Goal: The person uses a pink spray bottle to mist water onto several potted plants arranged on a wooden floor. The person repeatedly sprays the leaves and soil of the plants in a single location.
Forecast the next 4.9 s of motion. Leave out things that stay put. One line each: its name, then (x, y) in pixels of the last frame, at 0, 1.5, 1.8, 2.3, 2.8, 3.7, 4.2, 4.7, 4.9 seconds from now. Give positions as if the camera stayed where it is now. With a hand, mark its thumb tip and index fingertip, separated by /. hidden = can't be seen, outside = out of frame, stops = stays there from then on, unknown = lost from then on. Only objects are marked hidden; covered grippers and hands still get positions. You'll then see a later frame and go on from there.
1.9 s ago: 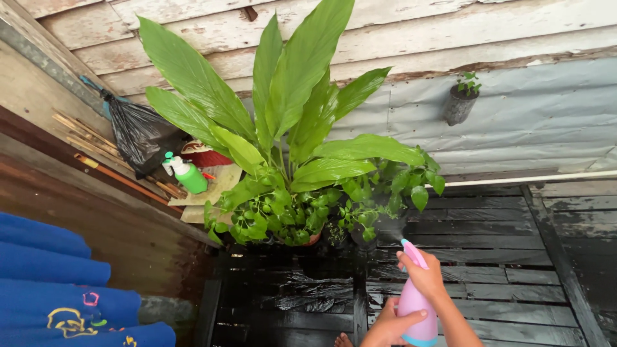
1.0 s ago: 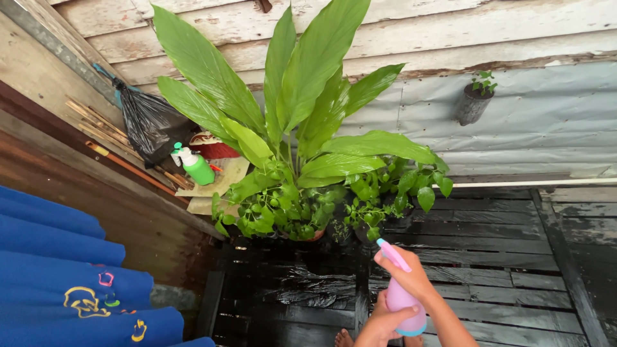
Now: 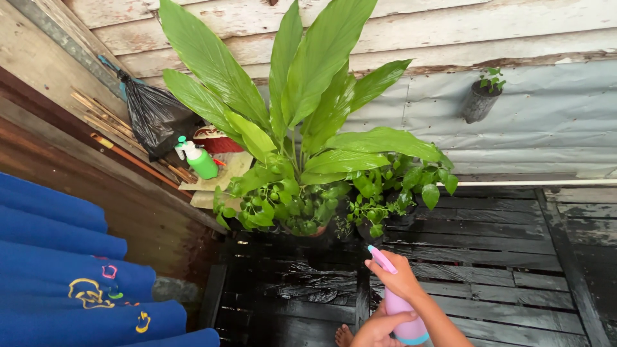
pink spray bottle: (401, 302) (382, 277) (382, 272) (383, 270) (383, 266) (374, 264) stops
left hand: (417, 313)/(408, 294) (395, 288)/(387, 278) (394, 284)/(387, 274) (396, 283)/(389, 272) (398, 278)/(388, 263) (396, 278)/(377, 260) stops
right hand: (368, 262)/(380, 271) (355, 238)/(361, 245) (354, 234)/(365, 243) (350, 234)/(361, 241) (348, 231)/(361, 240) (338, 240)/(348, 238) (339, 237)/(346, 238) (340, 234)/(348, 238) (334, 234)/(344, 236)

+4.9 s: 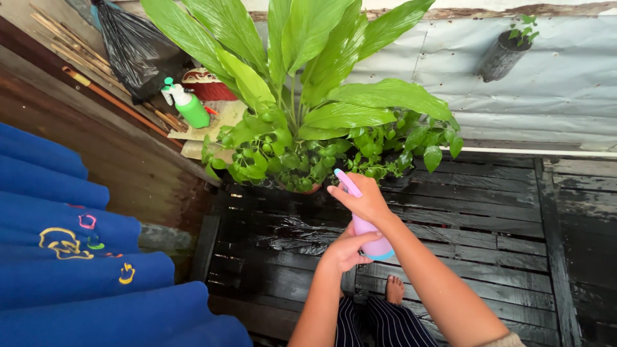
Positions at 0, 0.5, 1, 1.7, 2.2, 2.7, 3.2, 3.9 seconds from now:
pink spray bottle: (365, 221) (368, 220) (371, 222) (376, 228) (380, 229) (388, 236) (392, 236) (395, 240)
left hand: (386, 233)/(369, 216) (385, 232)/(369, 216) (388, 233)/(371, 219) (396, 240)/(379, 224) (398, 245)/(382, 228) (400, 248)/(390, 235) (404, 249)/(393, 238) (407, 256)/(396, 241)
right hand: (329, 191)/(339, 193) (333, 184)/(347, 193) (337, 189)/(350, 196) (346, 185)/(359, 199) (356, 190)/(366, 203) (368, 190)/(382, 208) (378, 188)/(381, 211) (387, 194)/(390, 216)

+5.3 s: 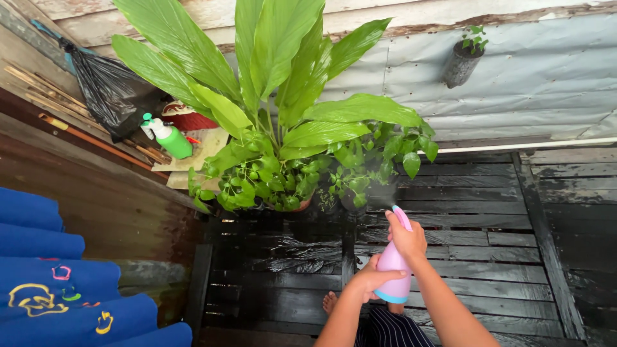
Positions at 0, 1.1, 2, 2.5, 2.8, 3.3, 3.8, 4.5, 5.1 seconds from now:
pink spray bottle: (395, 258) (403, 256) (396, 254) (379, 248) (364, 246) (338, 254) (335, 254) stops
left hand: (405, 272)/(389, 259) (406, 274)/(389, 254) (399, 267)/(376, 244) (381, 242)/(354, 214) (352, 228)/(334, 216) (321, 223)/(323, 225) (316, 222)/(322, 228) (319, 221)/(325, 228) (318, 217)/(320, 225)
right hand: (388, 213)/(388, 236) (412, 213)/(407, 229) (386, 211)/(388, 233) (344, 249)/(356, 213) (384, 222)/(382, 222) (354, 247)/(352, 252) (349, 245)/(349, 255) (348, 244)/(350, 252) (350, 241)/(351, 248)

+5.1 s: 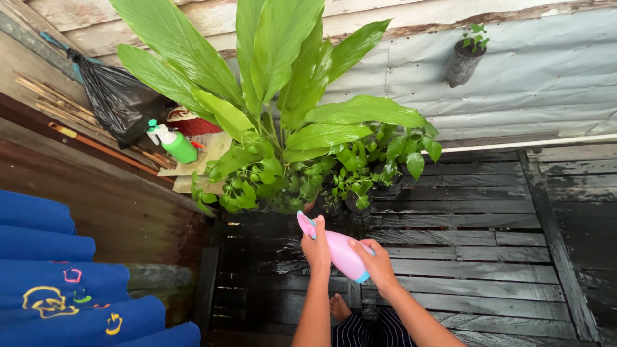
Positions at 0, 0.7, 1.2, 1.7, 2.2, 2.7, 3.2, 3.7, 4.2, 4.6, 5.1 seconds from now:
pink spray bottle: (338, 251) (337, 255) (336, 257) (335, 255) (334, 251) (333, 245) (332, 241) (330, 236) (331, 242) (332, 250) (333, 252)
left hand: (320, 219)/(322, 227) (318, 225)/(326, 232) (317, 227)/(326, 237) (319, 226)/(325, 235) (315, 224)/(325, 230) (318, 218)/(322, 223) (316, 215)/(320, 220) (313, 208)/(316, 214) (314, 217)/(317, 221) (319, 222)/(317, 224) (314, 224)/(315, 225)
right hand: (352, 242)/(354, 249) (351, 247)/(353, 255) (349, 250)/(352, 256) (349, 249)/(352, 255) (347, 244)/(351, 250) (341, 239)/(348, 239) (340, 236)/(347, 237) (337, 231)/(345, 232) (339, 237)/(346, 237) (341, 242)/(348, 245) (345, 243)/(349, 250)

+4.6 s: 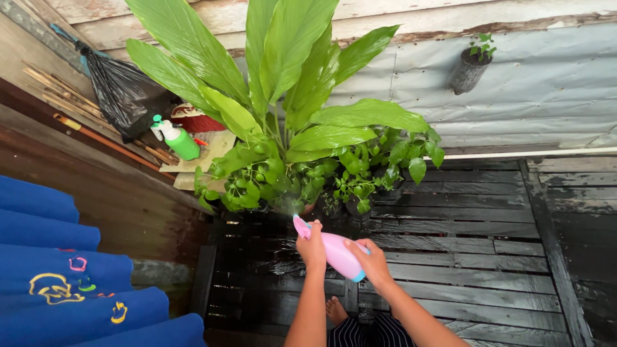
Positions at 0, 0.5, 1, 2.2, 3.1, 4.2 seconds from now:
left hand: (321, 222)/(319, 224) (316, 224)/(317, 226) (315, 221)/(316, 223) (315, 226)/(322, 231) (318, 227)/(321, 226) (327, 224)/(329, 233)
right hand: (343, 243)/(349, 246) (347, 244)/(351, 252) (347, 241)/(350, 249) (347, 247)/(350, 254) (348, 247)/(352, 252) (358, 245)/(359, 250)

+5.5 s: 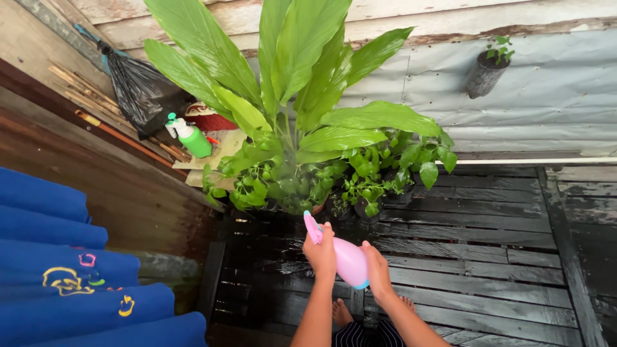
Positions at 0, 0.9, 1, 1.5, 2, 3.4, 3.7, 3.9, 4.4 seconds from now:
pink spray bottle: (342, 255) (344, 268) (344, 268) (345, 266) (363, 267) (404, 266) (408, 269) stops
left hand: (327, 226)/(329, 228) (324, 240)/(329, 241) (325, 240)/(330, 244) (328, 238)/(330, 240) (365, 242)/(351, 230) unknown
right hand: (366, 244)/(355, 251) (364, 255)/(358, 269) (364, 255)/(358, 268) (364, 256)/(358, 264) (350, 272)/(353, 232) (390, 241)/(394, 234) (392, 238)/(398, 237) (391, 237)/(398, 235) (394, 237)/(401, 240)

